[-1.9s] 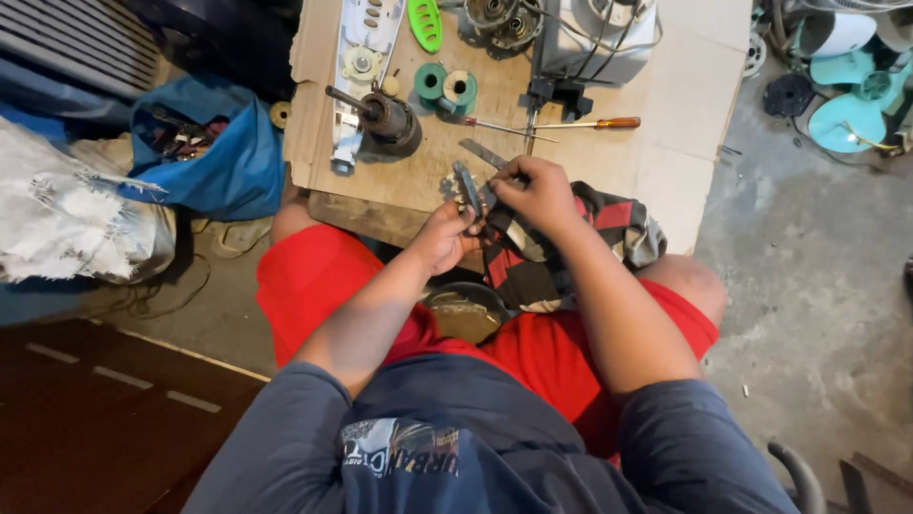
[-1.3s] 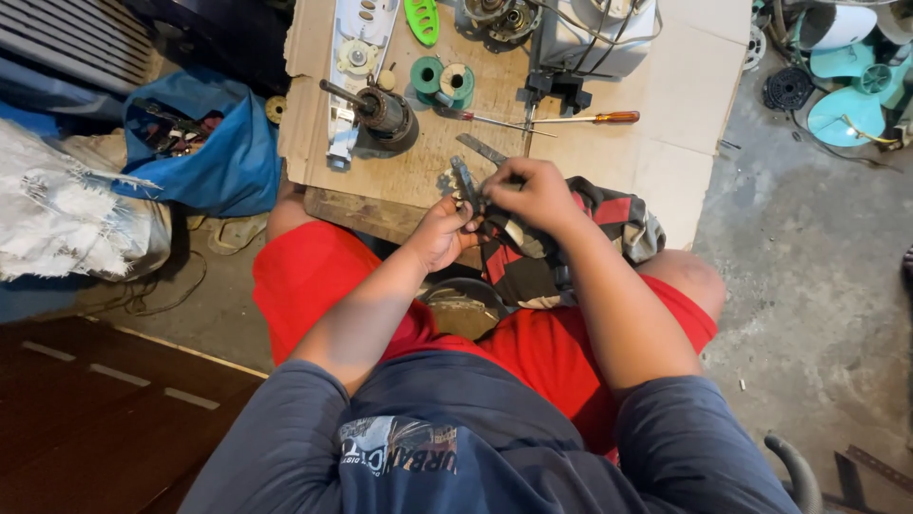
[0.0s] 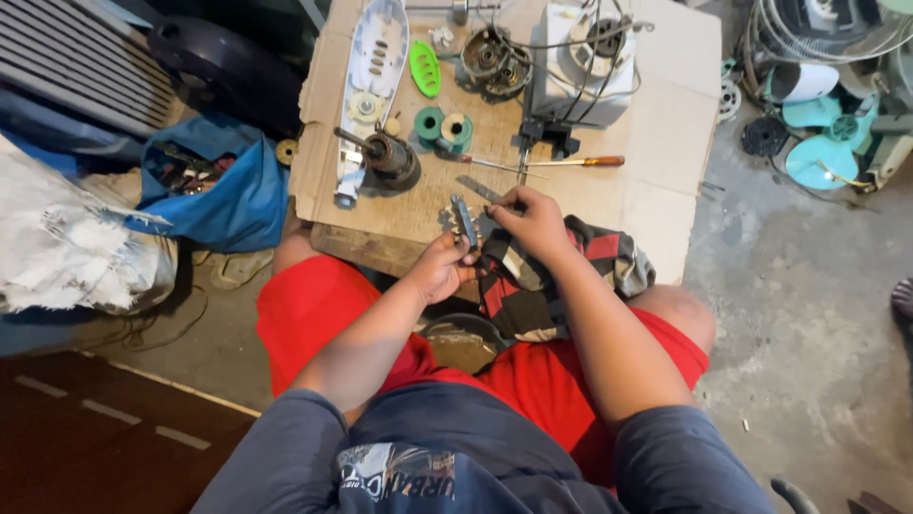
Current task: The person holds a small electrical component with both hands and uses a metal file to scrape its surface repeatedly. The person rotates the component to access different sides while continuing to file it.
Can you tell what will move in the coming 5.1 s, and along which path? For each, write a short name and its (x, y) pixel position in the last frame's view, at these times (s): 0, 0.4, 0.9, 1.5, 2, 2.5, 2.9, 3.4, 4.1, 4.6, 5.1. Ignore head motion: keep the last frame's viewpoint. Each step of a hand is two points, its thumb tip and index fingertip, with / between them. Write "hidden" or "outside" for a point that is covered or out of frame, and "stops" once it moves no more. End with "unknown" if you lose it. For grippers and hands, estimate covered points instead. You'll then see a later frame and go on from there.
small flat gray abrasive file: (486, 218) (490, 217) (482, 227) hidden hidden hidden hidden (482, 231) (499, 218) (517, 208) (481, 230)
right hand: (494, 215)/(501, 209) (497, 212)/(502, 200) (488, 225)/(486, 214) (481, 233)/(485, 229) (480, 235)/(487, 232) (482, 233)/(487, 231) (480, 233)/(483, 231) (479, 229)/(489, 227) (507, 212)/(503, 204) (529, 189)/(518, 185) (492, 228)/(491, 220)

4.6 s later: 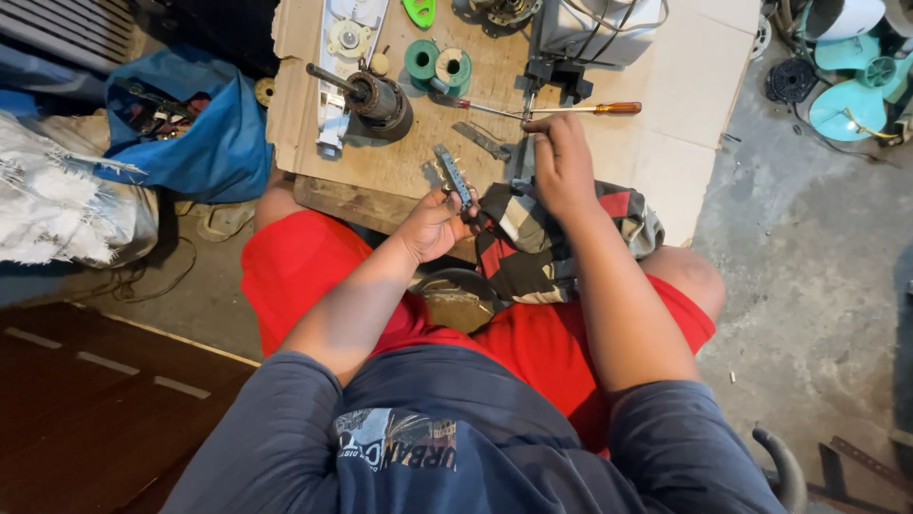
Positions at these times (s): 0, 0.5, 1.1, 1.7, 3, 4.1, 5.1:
small flat gray abrasive file: (522, 157) (481, 183) (480, 185) hidden (484, 181) stops
right hand: (536, 136)/(524, 130) (493, 180)/(492, 171) (486, 178)/(489, 173) (484, 187)/(485, 181) (496, 176)/(499, 170) (492, 174)/(496, 169) (488, 177)/(491, 172)

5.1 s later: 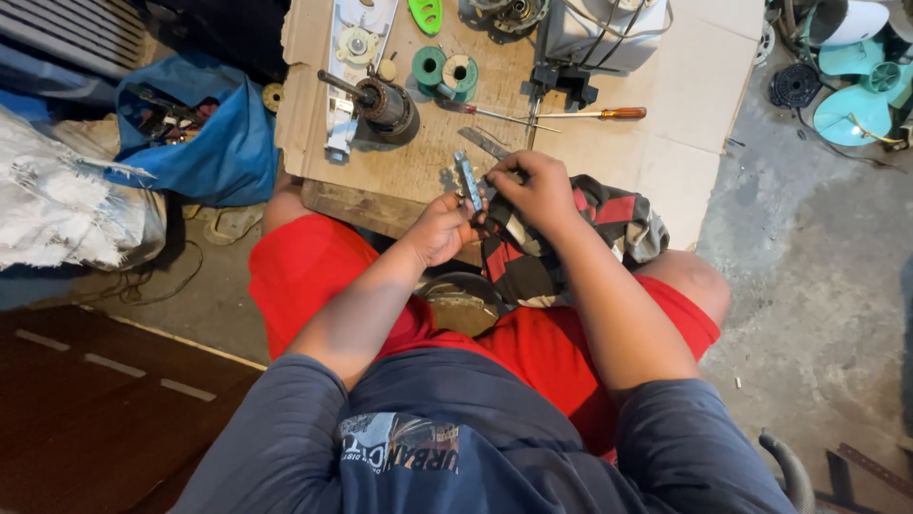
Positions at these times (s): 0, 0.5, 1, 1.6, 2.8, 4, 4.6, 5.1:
right hand: (495, 181)/(498, 175) (493, 182)/(498, 177) (489, 184)/(495, 179) (487, 191)/(489, 185) (491, 186)/(496, 178) (486, 193)/(489, 185) (491, 182)/(496, 177) (503, 170)/(504, 156)

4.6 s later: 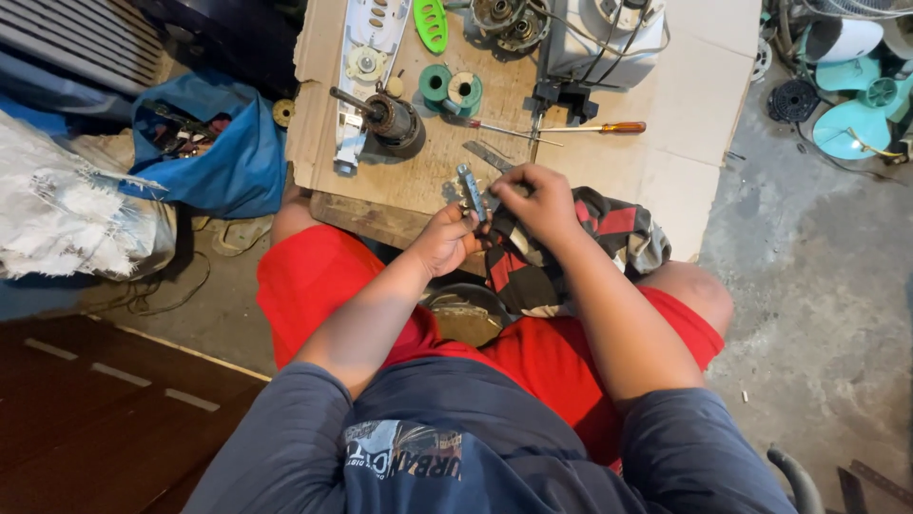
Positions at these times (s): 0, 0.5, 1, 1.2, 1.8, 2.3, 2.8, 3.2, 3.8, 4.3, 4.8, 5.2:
small flat gray abrasive file: (489, 197) (497, 189) (512, 190) (512, 190) (488, 205) stops
right hand: (496, 191)/(501, 187) (508, 180)/(509, 167) (509, 185)/(519, 188) (511, 188)/(521, 189) (498, 204)/(499, 196) (496, 206)/(496, 195) (497, 205)/(498, 198) (499, 197)/(500, 192) (496, 203)/(496, 195) stops

